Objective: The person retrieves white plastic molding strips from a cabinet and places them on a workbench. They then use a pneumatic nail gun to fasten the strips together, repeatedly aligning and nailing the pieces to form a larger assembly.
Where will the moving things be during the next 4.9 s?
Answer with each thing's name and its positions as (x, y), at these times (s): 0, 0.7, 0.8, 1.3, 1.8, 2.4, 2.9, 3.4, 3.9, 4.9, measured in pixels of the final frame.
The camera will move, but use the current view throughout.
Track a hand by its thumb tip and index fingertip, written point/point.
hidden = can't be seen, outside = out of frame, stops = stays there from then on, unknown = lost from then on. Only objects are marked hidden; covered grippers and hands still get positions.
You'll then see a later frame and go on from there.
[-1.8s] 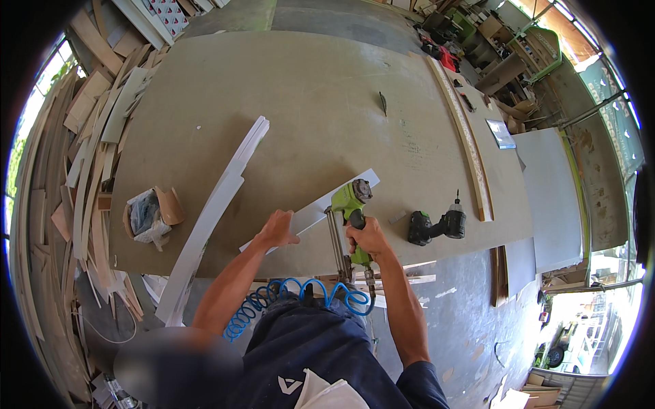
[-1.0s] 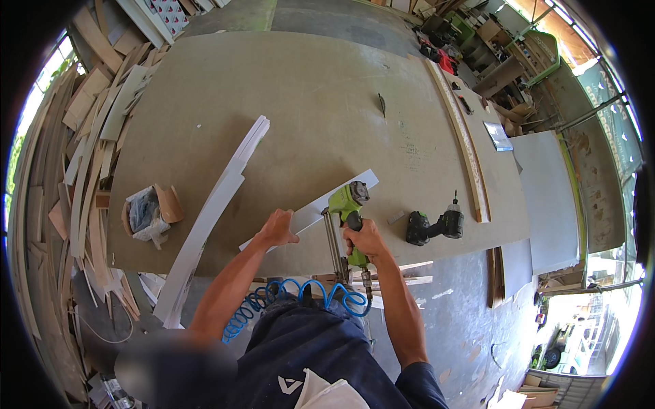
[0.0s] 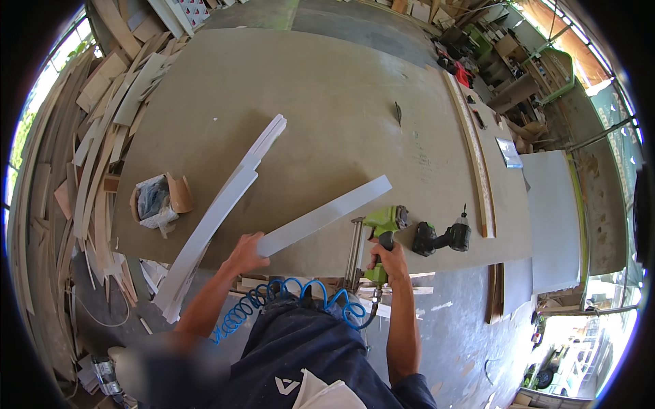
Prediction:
green pneumatic nail gun: (380, 235) (352, 224) (352, 224) (352, 224) (348, 226) (356, 231) (318, 235) (312, 236) (314, 236) (318, 236)
plain white molding assembly: (323, 216) (337, 208) (335, 208) (335, 209) (334, 209) (338, 207) (343, 203) stops
left hand: (267, 259)/(264, 242) (292, 242)/(288, 229) (293, 242)/(288, 228) (293, 242)/(288, 228) (293, 243)/(289, 228) (290, 242)/(286, 219) stops
right hand: (373, 248)/(371, 242) (348, 239)/(349, 237) (349, 240)/(349, 238) (350, 240)/(350, 238) (347, 240)/(348, 239) (353, 245)/(351, 239) (323, 253)/(322, 249) (318, 254)/(321, 253) (321, 255)/(320, 251) (324, 253)/(325, 251)

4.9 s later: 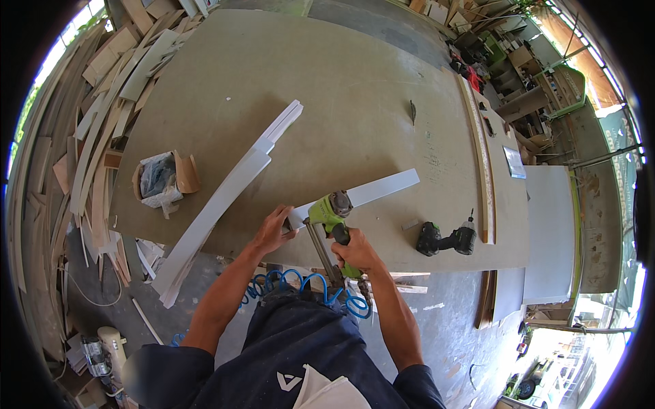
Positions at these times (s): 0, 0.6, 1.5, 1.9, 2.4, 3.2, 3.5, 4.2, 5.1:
green pneumatic nail gun: (333, 227) (365, 230) (373, 249) (371, 245) (372, 247) (379, 248) stops
plain white molding assembly: (356, 195) (353, 197) (228, 110) (108, 159) (123, 157) (124, 172) stops
white molding strips with printed film: (208, 215) (208, 215) (208, 215) (208, 215) (208, 215) (209, 220) (210, 216) (295, 223) (303, 203)
blue coiled air hose: (292, 279) (290, 279) (242, 289) (245, 289) (253, 285) (251, 276) stops
left hand: (296, 231)/(293, 208) (301, 232)/(294, 206) (181, 201)/(164, 178) (117, 214)/(104, 208) (132, 213)/(121, 204) (169, 293)/(149, 280) (172, 286)/(155, 271) (228, 265)/(218, 249) (234, 220)/(222, 208)
right hand: (333, 245)/(333, 243) (359, 246)/(359, 240) (377, 251)/(373, 243) (370, 251)/(369, 254) (371, 255)/(377, 268) (276, 178)/(269, 139) (270, 172)/(256, 146) (363, 208)/(360, 186) (372, 203)/(377, 184)

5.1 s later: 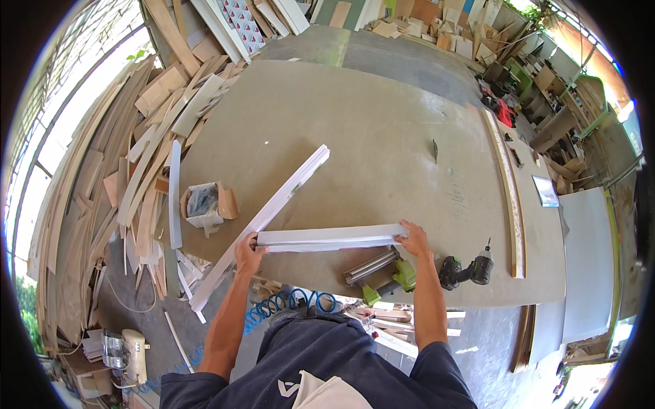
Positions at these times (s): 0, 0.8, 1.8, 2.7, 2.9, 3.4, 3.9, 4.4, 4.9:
white molding strips with printed film: (331, 237) (331, 239) (332, 231) (333, 240) (332, 240) (325, 252) (316, 251) stops
left hand: (267, 247)/(258, 236) (266, 253)/(256, 236) (267, 234)/(260, 219) (260, 252)/(260, 232) (258, 252)/(258, 232) (251, 273)/(249, 254) (240, 278)/(239, 259) (246, 280)/(240, 260) (369, 237)/(384, 217)
right hand: (395, 239)/(400, 221) (395, 243)/(399, 225) (408, 219)/(415, 231) (402, 236)/(404, 242) (400, 235)/(402, 240) (393, 236)/(397, 243) (384, 232)/(387, 238) (382, 232)/(385, 237) (378, 231)/(380, 237)

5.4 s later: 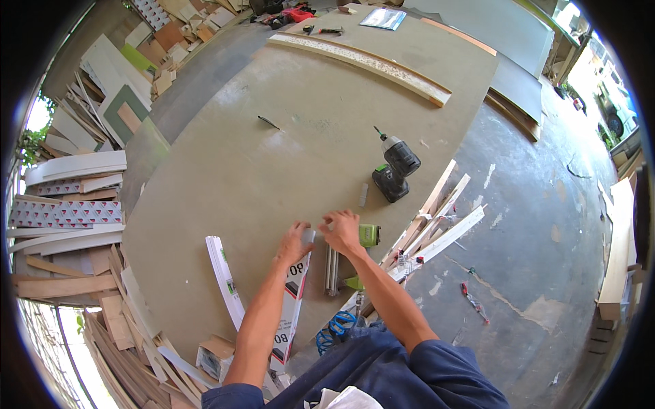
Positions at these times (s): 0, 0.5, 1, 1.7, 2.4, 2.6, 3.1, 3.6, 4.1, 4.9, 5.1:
green pneumatic nail gun: (342, 258) (354, 252) (352, 246) (320, 228) (318, 227) (318, 226) (316, 231) (326, 232) (363, 240) (329, 244) (323, 250)
white molding strips with printed film: (293, 293) (293, 294) (296, 297) (305, 280) (306, 279) (306, 278) (307, 277) (307, 278) (298, 280) (307, 263) (308, 262)
blue coiled air hose: (335, 329) (335, 329) (353, 321) (366, 312) (367, 310) (367, 310) (368, 311) (368, 309) stops
left hand: (312, 246)/(309, 225) (314, 243)/(309, 225) (316, 242)/(311, 226) (320, 239)/(314, 224) (322, 239)/(316, 224) (322, 239)/(317, 223) (321, 237)/(320, 224) (318, 238)/(310, 218) (308, 294)/(293, 280) (319, 272)/(307, 265) (319, 272)/(307, 266)
right hand: (324, 226)/(329, 221) (352, 271)/(372, 264) (353, 262)/(354, 256) (330, 245)/(331, 242) (327, 241)/(330, 244) (328, 241)/(331, 244) (325, 246)/(328, 247) (333, 248)/(333, 245) (371, 253)/(370, 249) (344, 257)/(341, 251) (339, 264)/(336, 256)

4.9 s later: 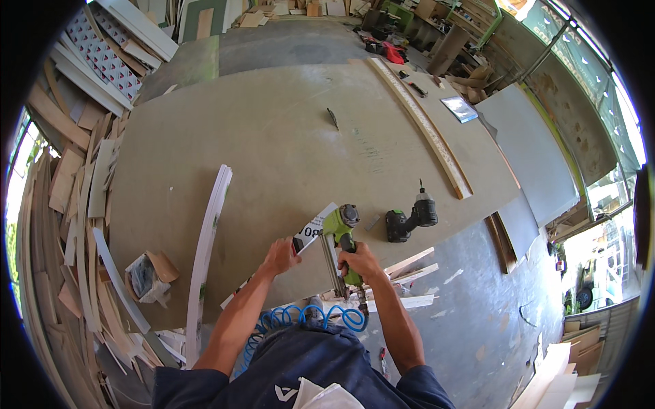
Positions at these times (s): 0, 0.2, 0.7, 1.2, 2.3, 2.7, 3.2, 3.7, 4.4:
green pneumatic nail gun: (341, 237) (332, 239) (328, 240) (328, 240) (367, 259) (359, 248) (335, 242) (330, 244) (328, 245)
white molding strips with printed film: (294, 245) (295, 246) (295, 247) (296, 247) (291, 250) (301, 243) stops
left hand: (300, 259)/(292, 247) (299, 260)/(292, 248) (301, 260)/(293, 248) (301, 260)/(293, 247) (256, 297)/(250, 280) (268, 287)/(261, 276) (281, 278)/(274, 266) stops
right hand: (340, 257)/(339, 251) (332, 260)/(330, 253) (329, 261)/(327, 255) (329, 261)/(328, 258) (362, 274)/(361, 268) (355, 263)/(354, 254) (335, 263)/(332, 255) (332, 264)/(330, 260) (330, 267)/(328, 261)

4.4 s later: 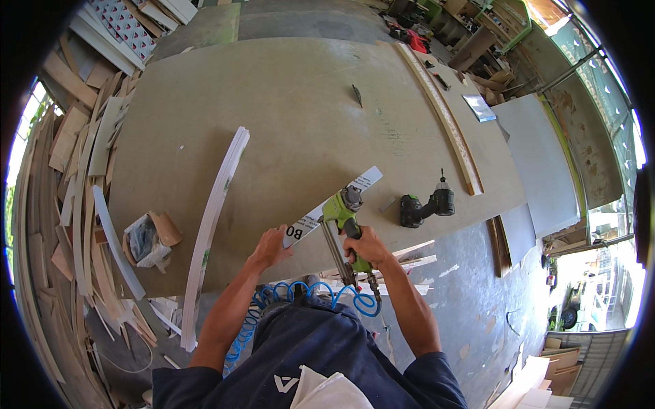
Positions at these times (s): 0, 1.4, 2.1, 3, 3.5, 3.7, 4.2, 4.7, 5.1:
green pneumatic nail gun: (344, 221) (324, 237) (322, 239) (302, 252) (299, 253) (299, 254) (303, 253) (303, 251) (344, 237)
white molding strips with printed film: (317, 215) (324, 207) (324, 207) (324, 210) (322, 210) (322, 210) (322, 209) (322, 208) (301, 225)
blue coiled air hose: (296, 291) (281, 293) (279, 293) (274, 295) (272, 296) (273, 296) (273, 296) (274, 296) (280, 296)
left hand: (290, 249)/(284, 236) (278, 258)/(276, 235) (278, 259)/(277, 236) (275, 259)/(267, 239) (274, 259)/(267, 240) (274, 259)/(267, 240) (274, 259)/(266, 240) (273, 259)/(266, 240) (247, 277)/(239, 257)
right hand: (344, 244)/(341, 237) (329, 258)/(325, 250) (327, 260)/(323, 253) (309, 274)/(305, 264) (308, 275)/(305, 268) (308, 276)/(305, 269) (310, 274)/(308, 267) (310, 273)/(308, 264) (343, 257)/(340, 246)

